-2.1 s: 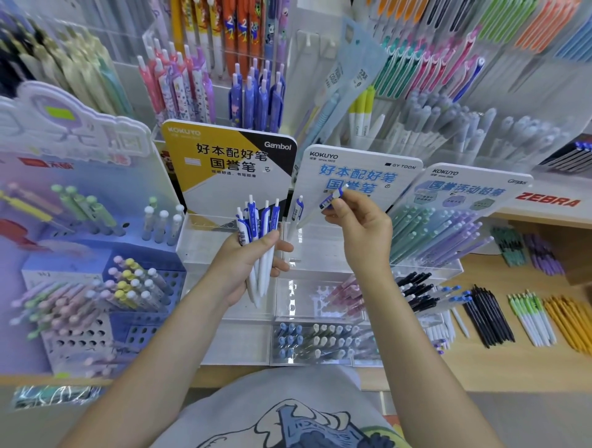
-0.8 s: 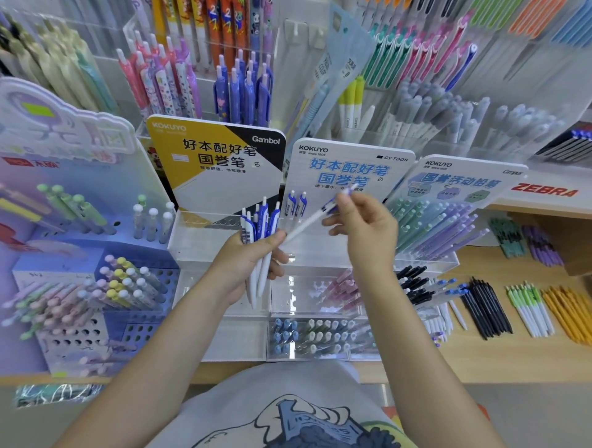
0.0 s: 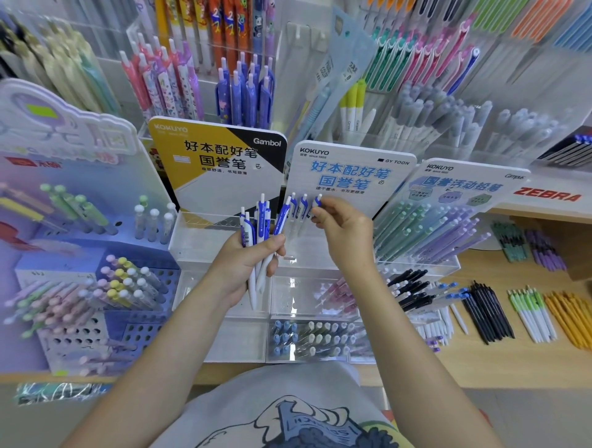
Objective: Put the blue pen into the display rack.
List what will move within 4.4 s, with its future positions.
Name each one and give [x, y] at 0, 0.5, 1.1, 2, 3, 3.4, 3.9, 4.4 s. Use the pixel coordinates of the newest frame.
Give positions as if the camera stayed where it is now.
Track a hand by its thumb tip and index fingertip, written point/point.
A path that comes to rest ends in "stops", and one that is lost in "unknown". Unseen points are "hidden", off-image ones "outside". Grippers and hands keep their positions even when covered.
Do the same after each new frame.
bunch of blue and white pens: [259, 246] [267, 246] [259, 253] [247, 249] [254, 257] [255, 255] [272, 255] [265, 258]
blue and white pen: hidden hidden [339, 216] [288, 223] stops
blue and white pen: hidden hidden hidden hidden [311, 218] [299, 224] stops
blue and white pen: hidden hidden hidden hidden hidden hidden [317, 233] [331, 215]
left hand: [282, 238]/[283, 237] [294, 242]/[289, 235] [284, 239]/[280, 249] [270, 241]/[272, 238] [273, 241]/[280, 250] [275, 239]/[279, 248] [300, 254]/[299, 250] [290, 256]/[282, 253]
right hand: [315, 210]/[315, 200] [317, 210]/[323, 213] [356, 204]/[352, 198] [297, 217]/[299, 216] [322, 212]/[321, 198] [302, 222]/[305, 215] [327, 219]/[317, 225] [341, 211]/[335, 203]

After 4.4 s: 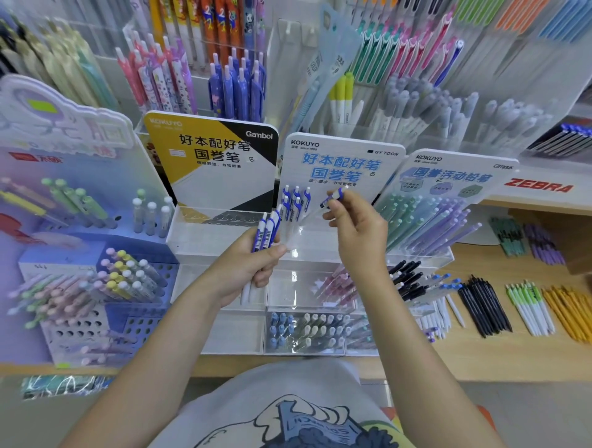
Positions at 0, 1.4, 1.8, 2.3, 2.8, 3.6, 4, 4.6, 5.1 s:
bunch of blue and white pens: [260, 249] [244, 248] [245, 244] [254, 249] [258, 257] hidden hidden hidden hidden
blue and white pen: [323, 206] [304, 211] stops
blue and white pen: hidden [306, 213] [284, 227] stops
blue and white pen: hidden hidden hidden [278, 236] [309, 220] [294, 225] stops
blue and white pen: hidden hidden hidden hidden hidden [280, 252] [320, 218] [303, 225] [305, 228]
left hand: [284, 247]/[277, 245] [259, 231]/[265, 237] [259, 232]/[270, 239] [281, 239]/[287, 246] [270, 239]/[280, 246] [288, 235]/[299, 246] [278, 251]/[266, 230] [277, 257]/[267, 231] [282, 259]/[268, 239]
right hand: [334, 203]/[328, 194] [318, 203]/[314, 195] [283, 221]/[285, 218] [287, 223]/[287, 221] [323, 212]/[324, 203] [296, 230]/[293, 229] [344, 205]/[342, 196] [309, 217]/[307, 210] [324, 232]/[326, 218]

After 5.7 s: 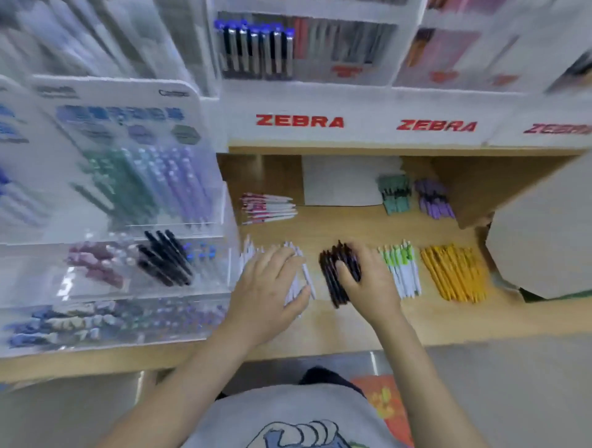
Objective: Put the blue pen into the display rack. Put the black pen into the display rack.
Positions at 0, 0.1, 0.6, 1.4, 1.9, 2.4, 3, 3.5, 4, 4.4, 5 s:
bunch of black pens: [339, 272] [339, 272] [344, 270] [347, 269] [346, 271] [342, 271] [350, 274] [335, 282] [169, 358] outside outside
black pen: hidden hidden hidden hidden hidden hidden hidden [371, 270] [207, 348] outside outside
left hand: [304, 284]/[298, 262] [321, 285]/[311, 257] [318, 281]/[303, 272] [347, 265]/[333, 267] [355, 267]/[351, 268] [347, 269]/[342, 268] [367, 266]/[360, 274] [350, 274]/[350, 276] [203, 349]/[211, 336] outside outside
right hand: [338, 262]/[346, 246] [350, 270]/[357, 254] [334, 274]/[366, 262] [357, 269]/[353, 268] [355, 271]/[348, 268] [354, 273]/[348, 269] [363, 271]/[354, 271] [370, 277]/[373, 277] [220, 353]/[213, 353] outside outside

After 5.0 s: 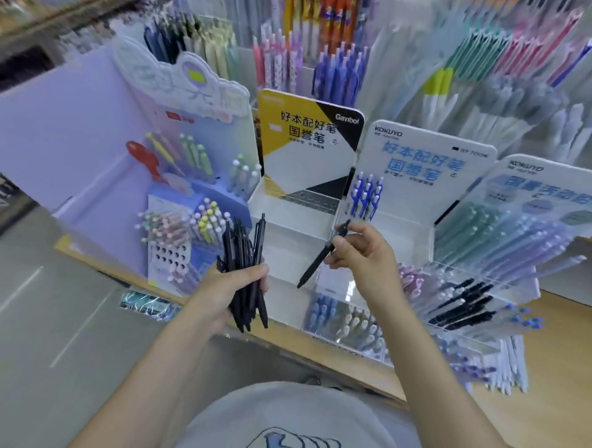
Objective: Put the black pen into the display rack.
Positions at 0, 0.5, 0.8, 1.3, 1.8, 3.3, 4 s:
bunch of black pens: [244, 274] [206, 210] [207, 202] [211, 196] [214, 195] [217, 198] [221, 194]
black pen: [324, 254] [278, 194] [274, 163] [262, 163] [264, 169] stops
left hand: [271, 270]/[267, 271] [227, 207]/[223, 222] [227, 203]/[222, 211] [231, 197]/[224, 206] [234, 195]/[234, 201] [236, 190]/[239, 197] [238, 186]/[245, 191]
right hand: [336, 240]/[338, 231] [297, 192]/[294, 186] [291, 168]/[286, 154] [272, 162]/[268, 154] [273, 159]/[273, 160] [288, 161]/[280, 149] [276, 165]/[277, 164]

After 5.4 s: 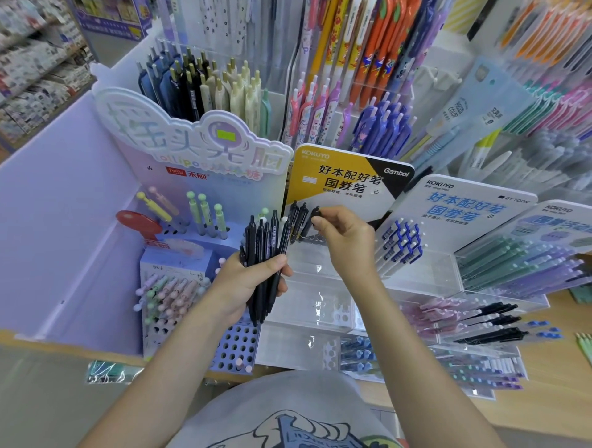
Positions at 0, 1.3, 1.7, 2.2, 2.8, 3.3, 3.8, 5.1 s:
bunch of black pens: [263, 266] [269, 269] [269, 267] [289, 270] [275, 267] [276, 268] [279, 268] [281, 278]
black pen: hidden [333, 214] [317, 226] stops
black pen: hidden hidden hidden [310, 262] [343, 217] [342, 218] [326, 227] [328, 226]
left hand: [284, 258]/[286, 261] [290, 258]/[295, 271] [294, 255]/[296, 262] [314, 261]/[316, 262] [305, 252]/[298, 264] [306, 253]/[299, 263] [311, 254]/[300, 267] [308, 266]/[301, 276]
right hand: [316, 219]/[317, 212] [343, 210]/[342, 205] [324, 226]/[323, 221] [327, 238]/[325, 239] [352, 215]/[354, 205] [352, 215]/[354, 204] [330, 224]/[332, 217] [391, 222]/[371, 216]

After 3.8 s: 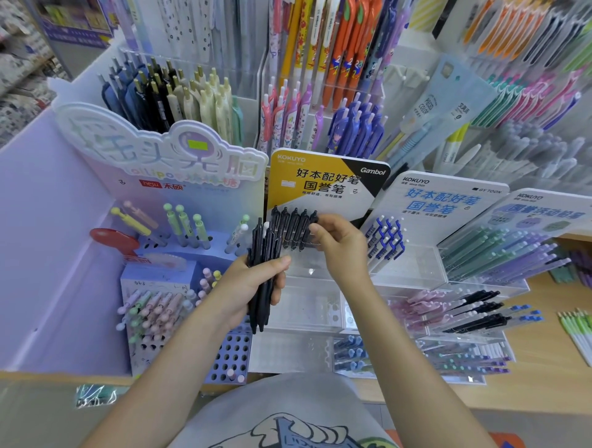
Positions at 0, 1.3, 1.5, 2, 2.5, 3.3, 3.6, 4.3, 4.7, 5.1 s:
bunch of black pens: [263, 275] [266, 285] [265, 284] [265, 281] [270, 284] [228, 286] [230, 286] [248, 290] [240, 286] [241, 286]
black pen: hidden [347, 227] [339, 227] [318, 229] [318, 225] [318, 225] [318, 225] [318, 225] [318, 225] hidden
black pen: hidden hidden hidden hidden [285, 271] [286, 229] [273, 233] stops
black pen: hidden hidden hidden hidden hidden hidden hidden [278, 266] [307, 238] [292, 233]
left hand: [294, 259]/[284, 272] [293, 270]/[286, 281] [293, 270]/[286, 280] [291, 266]/[282, 278] [302, 271]/[294, 278] [248, 256]/[255, 269] [253, 258]/[253, 279] [277, 267]/[280, 268] [261, 255]/[270, 257] [264, 259]/[260, 273]
right hand: [313, 226]/[314, 219] [371, 221]/[351, 216] [357, 218]/[338, 217] [326, 217]/[314, 225] [296, 252]/[299, 260] [303, 223]/[296, 210] [278, 228]/[279, 222] [295, 245]/[287, 243] [331, 229]/[323, 215] [307, 226]/[298, 211]

